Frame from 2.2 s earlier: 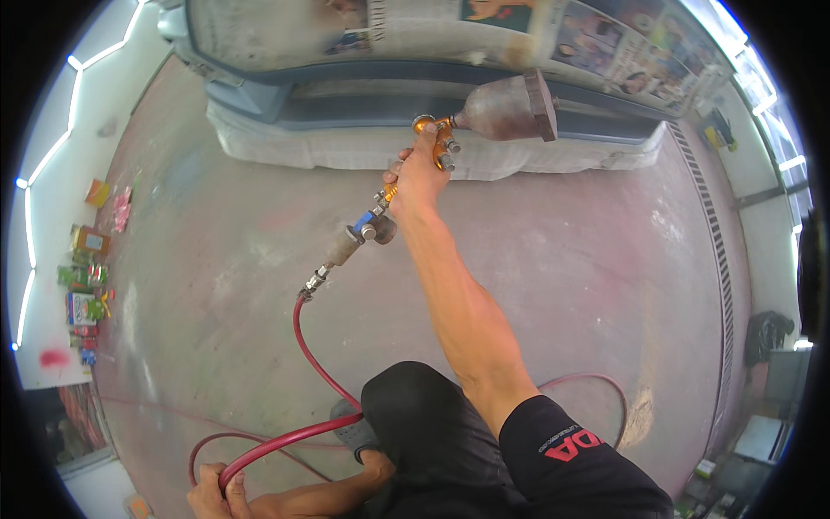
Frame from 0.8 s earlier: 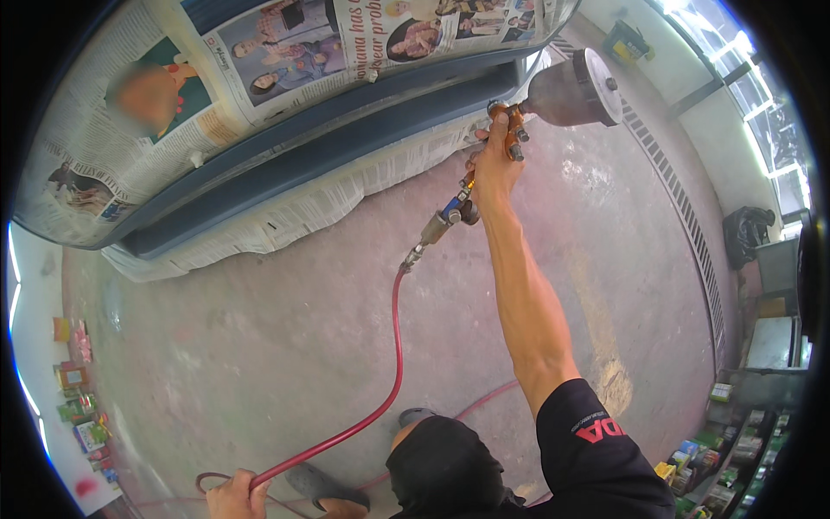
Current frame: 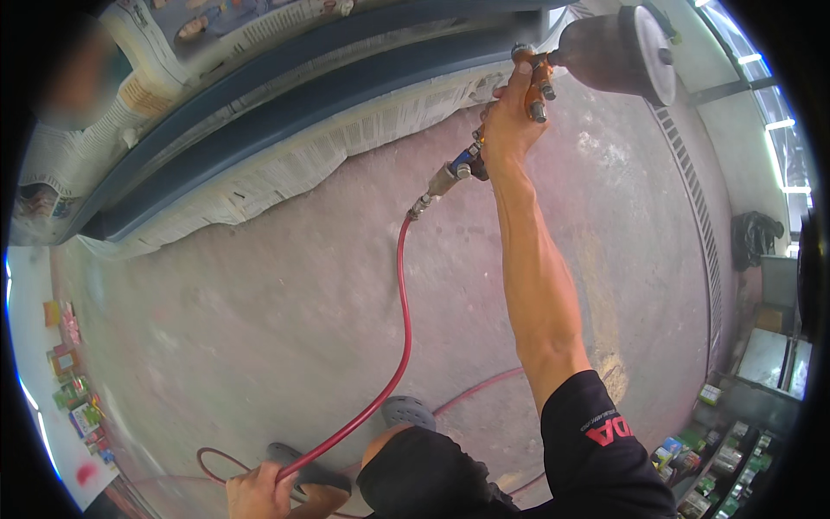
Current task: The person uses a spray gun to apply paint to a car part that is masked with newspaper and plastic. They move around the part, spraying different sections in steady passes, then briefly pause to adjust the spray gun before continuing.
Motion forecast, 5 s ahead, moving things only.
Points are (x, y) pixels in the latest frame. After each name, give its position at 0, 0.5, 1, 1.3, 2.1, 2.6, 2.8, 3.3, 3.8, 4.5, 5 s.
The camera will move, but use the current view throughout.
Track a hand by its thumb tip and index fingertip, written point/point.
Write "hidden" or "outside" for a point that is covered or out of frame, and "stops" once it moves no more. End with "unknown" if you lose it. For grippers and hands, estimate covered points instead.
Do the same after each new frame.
orange spray gun with paint cup: (536, 78) (586, 90) (514, 116) (329, 180) (123, 274) (97, 317) (103, 303) (97, 299) (91, 287) (78, 270) (75, 269)
red air hose: (363, 415) (387, 424) (361, 452) (320, 492) outside (251, 498) (273, 498) (311, 491) (209, 461) (208, 446) (287, 466)
left hand: (290, 475)/(281, 473) (289, 482)/(283, 474) (248, 492)/(236, 491) outside outside/(188, 495) (124, 315)/(111, 296) (100, 304)/(117, 291) (91, 295)/(110, 290) (85, 288)/(105, 282) (71, 266)/(85, 260) (70, 258)/(86, 257)
right hand: (527, 67)/(508, 74) (572, 74)/(557, 79) (500, 110)/(486, 127) (307, 182)/(313, 206) (111, 291)/(136, 285) (99, 377)/(109, 313) (154, 442)/(128, 361) (258, 440)/(258, 377) (262, 427)/(275, 368) (270, 430)/(290, 373) (278, 440)/(292, 380)

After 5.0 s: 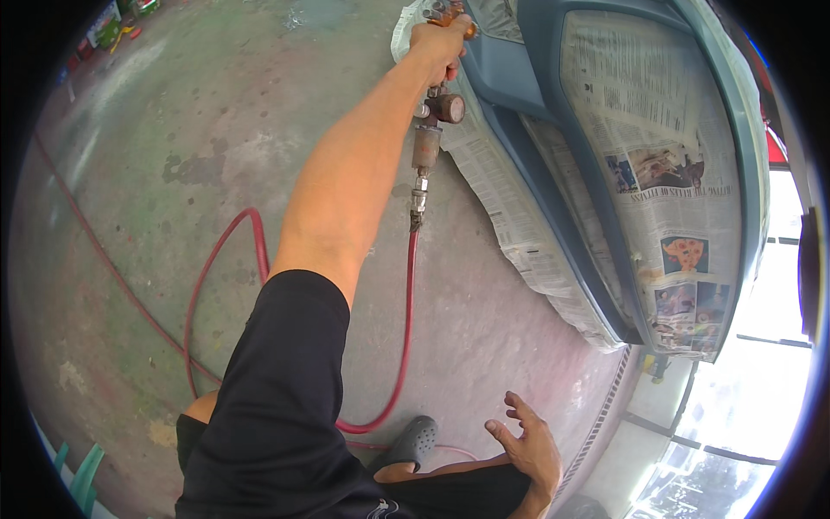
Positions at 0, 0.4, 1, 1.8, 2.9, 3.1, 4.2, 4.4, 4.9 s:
orange spray gun with paint cup: (444, 18) (474, 64) (391, 40) outside (438, 23) (426, 29) outside outside outside
red air hose: (370, 426) (184, 345) (320, 248) (357, 258) (203, 199) (342, 332) (318, 340) (303, 326) (336, 245)
left hand: (470, 19)/(462, 44) (495, 65)/(478, 89) (407, 40)/(406, 58) outside (453, 25)/(442, 49) (439, 33)/(432, 60) outside/(441, 17) (451, 0)/(441, 24) outside
right hand: (486, 425)/(511, 396) (482, 422)/(507, 390) (570, 437)/(595, 419) (581, 395)/(617, 366) (559, 401)/(604, 361) (558, 403)/(604, 362) (553, 380)/(599, 338) (552, 379)/(598, 339) (567, 365)/(604, 332)

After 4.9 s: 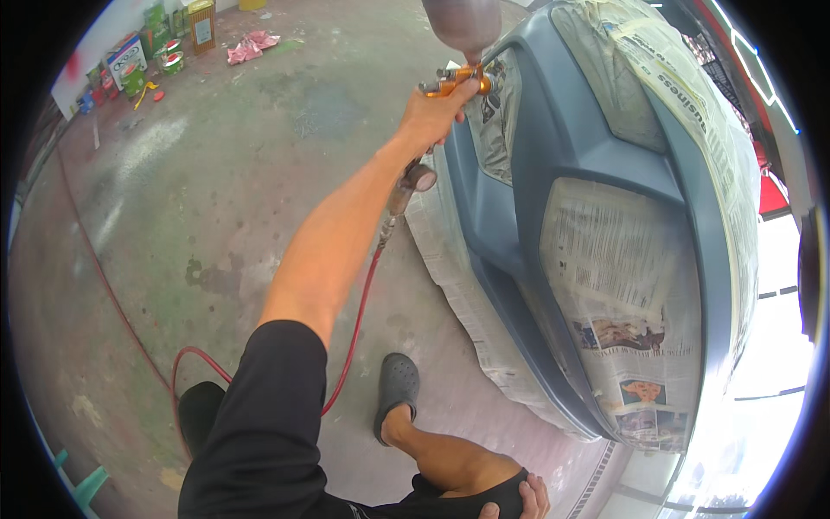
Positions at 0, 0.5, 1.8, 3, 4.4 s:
orange spray gun with paint cup: (462, 82) (466, 64) (464, 31) (566, 15) (592, 85)
red air hose: (332, 400) (369, 394) (309, 444) outside (113, 369)
left hand: (477, 86)/(464, 109) (482, 59)/(481, 76) (487, 46)/(456, 66) (595, 27)/(551, 44) (647, 84)/(608, 144)
right hand: (488, 502)/(523, 482) (502, 498)/(534, 479) (461, 474)/(500, 442) outside outside

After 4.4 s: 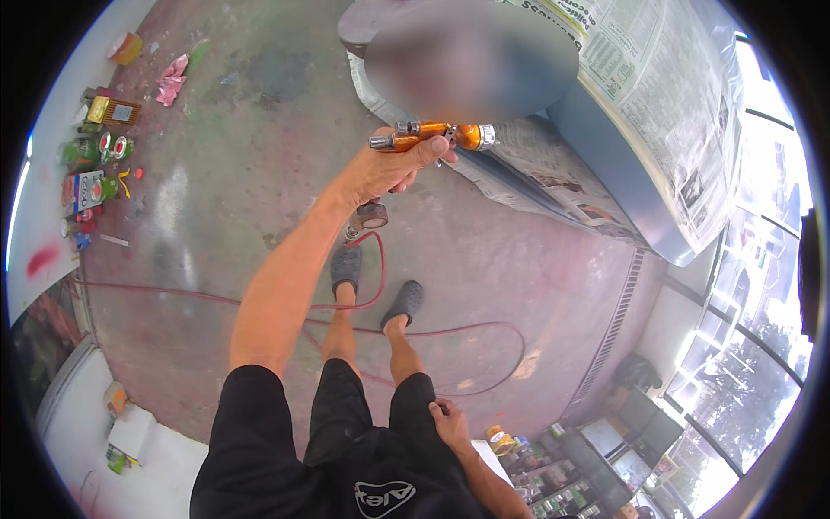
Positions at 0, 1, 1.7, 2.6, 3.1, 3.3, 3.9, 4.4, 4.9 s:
orange spray gun with paint cup: (428, 135) (481, 275) (657, 412) (587, 481) (593, 515) (609, 500) (658, 417) (628, 323) (620, 301)
red air hose: (366, 304) (539, 335) (586, 478) (593, 495) (629, 483) (595, 496) (588, 418) (510, 379) (532, 356)
left hand: (452, 139)/(454, 145) (481, 272)/(472, 269) (672, 425)/(641, 398) (596, 461)/(573, 460) (601, 495)/(582, 505) (617, 479)/(604, 489) (647, 390)/(642, 393) (439, 408)/(423, 400) (471, 386)/(459, 377)
right hand: (433, 404)/(436, 401) (467, 323)/(493, 299) (592, 431)/(613, 391) (569, 510)/(595, 498) outside/(605, 513) (607, 517)/(627, 489) (652, 428)/(657, 407) (624, 327)/(605, 321) (620, 303)/(594, 306)

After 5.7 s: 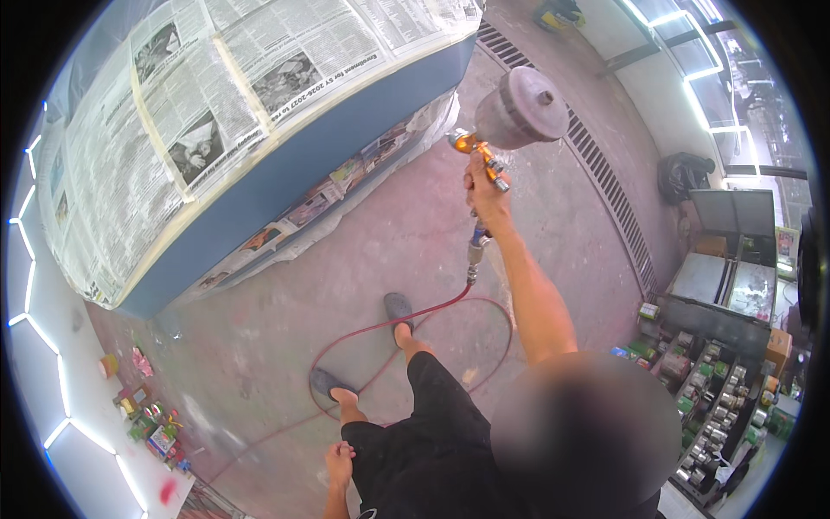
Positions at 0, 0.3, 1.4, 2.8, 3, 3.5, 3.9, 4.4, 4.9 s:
orange spray gun with paint cup: (485, 153) (518, 128) (143, 340) (202, 247) (302, 180) (499, 75) (538, 46) (428, 77) (152, 265)
red air hose: (370, 328) (374, 323) (224, 456) (250, 411) (309, 401) (455, 292) (464, 257) (423, 327) (236, 417)
left hand: (344, 442)/(347, 442) (353, 438)/(355, 437) (188, 373)/(194, 364) (309, 434)/(313, 433) (348, 481)/(350, 486) (371, 466)/(373, 464) (364, 461)/(365, 459) (373, 474)/(375, 470) (318, 491)/(324, 488)
right hand: (474, 152)/(466, 172) (508, 124)/(497, 149) (130, 352)/(153, 356) (189, 257)/(229, 272) (281, 180)/(316, 212) (494, 66)/(496, 102) (524, 33)/(524, 61) (409, 67)/(426, 106) (134, 264)/(168, 274)

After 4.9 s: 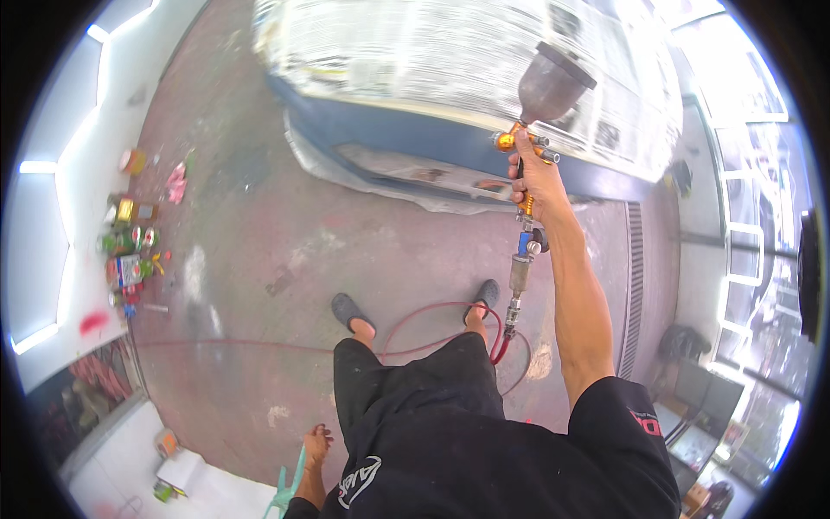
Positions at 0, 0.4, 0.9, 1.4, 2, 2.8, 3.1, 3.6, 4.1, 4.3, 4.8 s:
orange spray gun with paint cup: (527, 143) (330, 96) (275, 143) (205, 197) (138, 110) (237, 92) (225, 58) (210, 28) (219, 14) (219, 12) (237, 46)
red air hose: (447, 304) (354, 314) (256, 308) (234, 247) (246, 325) (219, 336) (195, 294) (166, 245) (158, 227) (163, 225) (175, 254)
left hand: (322, 424)/(327, 424) (297, 441)/(303, 442) (236, 347)/(222, 336) (203, 238)/(201, 198) (138, 112)/(153, 116) (239, 90)/(243, 107) (226, 59)/(230, 72) (210, 25)/(218, 36) (222, 7)/(224, 22) (222, 1)/(231, 9) (239, 36)/(241, 49)
right hand: (519, 125)/(515, 158) (317, 82)/(325, 111) (260, 136)/(269, 149) (170, 200)/(189, 201) (259, 329)/(271, 332) (228, 359)/(234, 377) (203, 313)/(209, 333) (166, 260)/(170, 281) (157, 239)/(160, 258) (159, 240)/(160, 261) (174, 267)/(173, 288)

